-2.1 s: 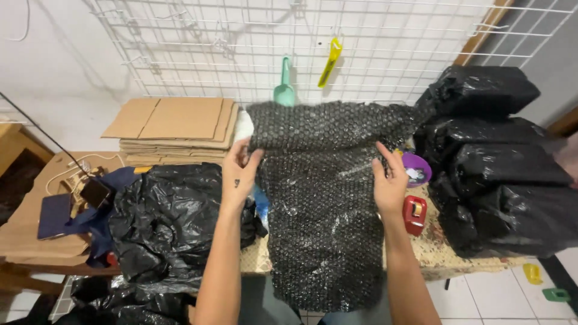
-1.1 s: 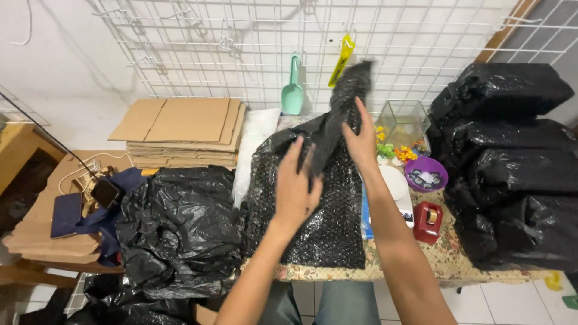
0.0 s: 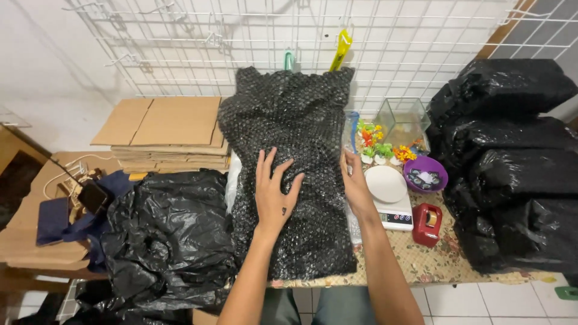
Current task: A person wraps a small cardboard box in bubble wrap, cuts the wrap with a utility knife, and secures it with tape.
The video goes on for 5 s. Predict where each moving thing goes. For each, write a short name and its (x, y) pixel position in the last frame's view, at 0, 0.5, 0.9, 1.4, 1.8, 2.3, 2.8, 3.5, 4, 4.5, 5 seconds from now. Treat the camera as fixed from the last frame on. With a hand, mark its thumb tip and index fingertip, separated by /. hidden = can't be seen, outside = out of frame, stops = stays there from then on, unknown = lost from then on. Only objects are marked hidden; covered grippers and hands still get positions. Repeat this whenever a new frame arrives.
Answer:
black bubble wrap sheet: (293, 170) (299, 169) (317, 158) (319, 162) (323, 162) (323, 162) (323, 162) (323, 162) (323, 162) (320, 143) (326, 143)
small cardboard box: hidden (387, 155) (428, 137) (334, 156) (322, 167) (324, 168) (327, 167) stops
left hand: (302, 173)/(292, 161) (303, 163)/(299, 159) (336, 167)/(321, 150) (351, 225)/(344, 210) (349, 223)/(342, 208) (345, 218)/(343, 207) (356, 245)/(350, 224) (305, 183)/(284, 165) (353, 264)/(345, 239) (343, 217)/(342, 210) (279, 198)/(288, 188)
right hand: (340, 162)/(341, 149) (404, 152)/(429, 145) (467, 168)/(483, 154) (375, 150)/(382, 146) (353, 156)/(361, 150) (377, 165)/(378, 148) (366, 152)/(375, 131) (354, 173)/(363, 163) (367, 176)/(379, 165) (367, 223)/(359, 204) (377, 180)/(378, 177)

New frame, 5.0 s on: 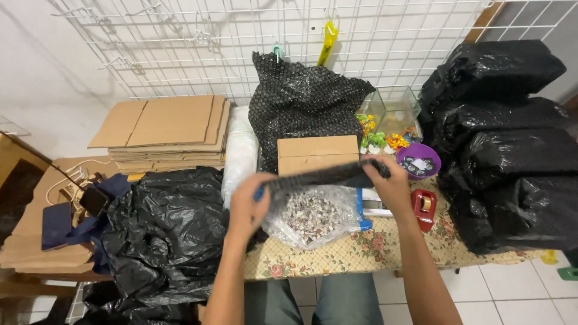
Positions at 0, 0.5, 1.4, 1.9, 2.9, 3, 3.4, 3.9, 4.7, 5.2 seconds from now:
black bubble wrap sheet: (312, 134) (308, 130) (308, 128) (303, 131) (313, 163) (315, 164) (316, 166) (308, 170) (302, 168) (296, 173)
left hand: (268, 190)/(276, 179) (285, 148)/(287, 129) (312, 141)/(307, 144) (301, 115)/(297, 79) (312, 177)/(310, 158) (310, 182)/(310, 165) (314, 187)/(310, 173) (308, 192)/(310, 181) (274, 144)/(263, 126) (229, 163)/(232, 156)
right hand: (363, 166)/(363, 163) (348, 144)/(351, 150) (315, 161)/(321, 147) (319, 155)/(320, 143) (351, 158)/(364, 131) (355, 158)/(371, 115) (360, 185)/(353, 171) (343, 145)/(328, 144) (310, 162)/(314, 144) (306, 157)/(316, 144)

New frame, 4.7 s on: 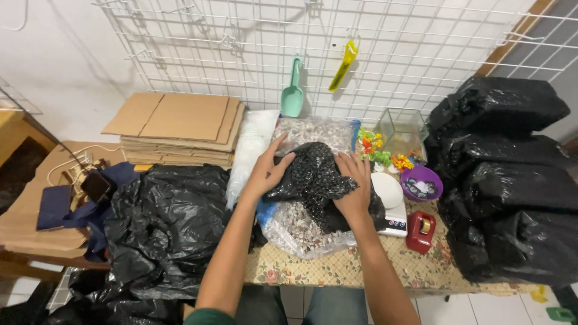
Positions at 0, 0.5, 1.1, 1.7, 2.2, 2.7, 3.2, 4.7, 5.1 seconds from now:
black bubble wrap sheet: (318, 179) (311, 183) (313, 192) (316, 194) (320, 185) (324, 182) (315, 185) (310, 165) (305, 160)
left hand: (295, 153)/(286, 134) (250, 166)/(254, 159) (272, 200)/(285, 198) (322, 178)/(328, 163) (319, 207)/(306, 166) (317, 195)/(291, 169) (312, 173)/(312, 159) (311, 187)/(314, 179) (306, 187)/(314, 179)
right hand: (327, 174)/(333, 157) (324, 169)/(335, 157) (327, 167)/(337, 156) (331, 171)/(338, 158) (338, 199)/(352, 165) (334, 201)/(357, 165) (339, 174)/(359, 162) (345, 196)/(346, 186) (330, 160)/(331, 149)

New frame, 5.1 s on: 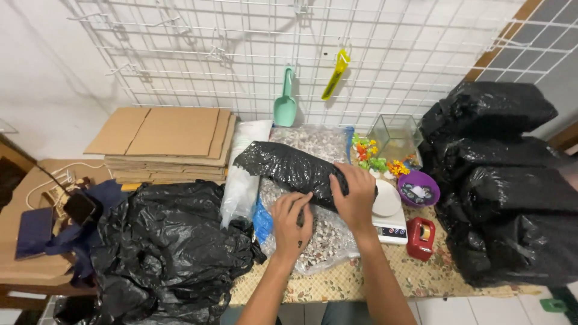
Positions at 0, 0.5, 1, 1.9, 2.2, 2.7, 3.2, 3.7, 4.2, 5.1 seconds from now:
black bubble wrap sheet: (303, 173) (302, 178) (306, 174) (307, 178) (307, 178) (307, 178) (307, 178) (307, 178) (303, 176) (313, 166)
yellow utility knife: (335, 75) (335, 75) (335, 75) (349, 69) (355, 112) (320, 178) (308, 187) (343, 169) (353, 158) (336, 154)
left hand: (307, 203)/(315, 194) (319, 205)/(329, 192) (330, 173)/(332, 149) (333, 154)/(336, 152) (333, 155)/(336, 149) (316, 176)/(321, 177) (312, 190)/(315, 190) (313, 203)/(310, 200) (323, 181)/(297, 188) (307, 145)/(302, 145)
right hand: (331, 174)/(333, 164) (331, 180)/(333, 165) (341, 139)/(344, 129) (340, 69)/(364, 52) (348, 109)/(354, 102) (325, 199)/(328, 169) (321, 205)/(317, 189) (351, 185)/(347, 182) (355, 175)/(358, 179) (335, 168)/(339, 165)

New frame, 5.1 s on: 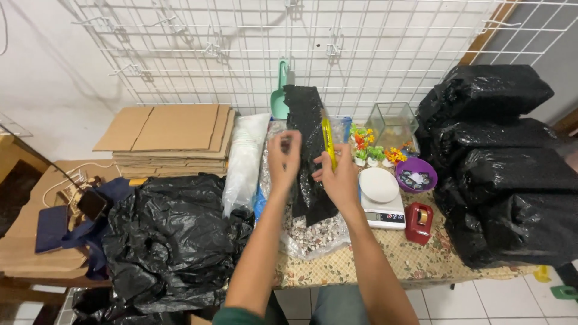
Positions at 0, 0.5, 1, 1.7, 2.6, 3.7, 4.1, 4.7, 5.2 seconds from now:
yellow utility knife: (329, 141) (316, 123) (312, 117) (311, 115) (308, 105) (315, 125) (313, 124) (345, 159) (346, 171)
left hand: (299, 134)/(295, 135) (292, 98)/(287, 97) (296, 91)/(289, 87) (296, 84)/(293, 84) (299, 81)/(301, 77) (292, 96)/(296, 90) (291, 111)/(290, 84) (302, 160)/(292, 158) (312, 177)/(307, 180)
right hand: (326, 154)/(330, 151) (314, 133)/(318, 138) (312, 129)/(315, 124) (312, 123)/(316, 114) (309, 114)/(313, 103) (315, 132)/(320, 122) (314, 131)/(317, 120) (332, 163)/(345, 153) (335, 171)/(342, 164)

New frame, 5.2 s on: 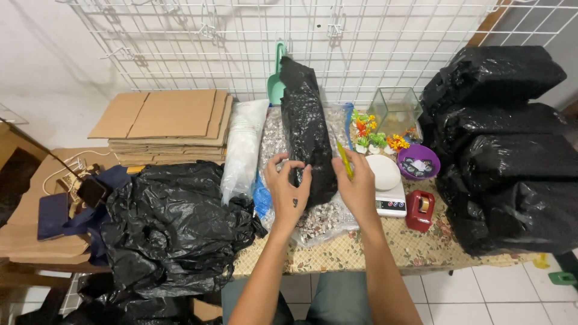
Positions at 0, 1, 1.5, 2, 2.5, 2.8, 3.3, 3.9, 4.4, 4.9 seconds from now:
black bubble wrap sheet: (306, 132) (326, 165) (318, 166) (306, 155) (298, 153) (300, 153) (298, 157) (302, 153) (301, 163) (300, 168)
yellow utility knife: (344, 159) (304, 191) (368, 159) (330, 176) (346, 177) (349, 195) (330, 198) (339, 176) (344, 227) (309, 234)
left hand: (310, 165)/(304, 168) (287, 140)/(303, 121) (329, 187)/(300, 171) (297, 177)/(301, 156) (336, 218)/(312, 193) (310, 213)/(307, 202) (291, 197)/(293, 193) (300, 191)/(301, 188) (296, 200)/(316, 197) (292, 204)/(306, 201)
right hand: (334, 159)/(341, 151) (288, 206)/(290, 175) (346, 174)/(358, 152) (319, 178)/(325, 173) (343, 179)/(333, 176) (355, 187)/(340, 180) (329, 195)/(328, 188) (337, 178)/(342, 168) (349, 247)/(348, 227) (317, 249)/(317, 220)

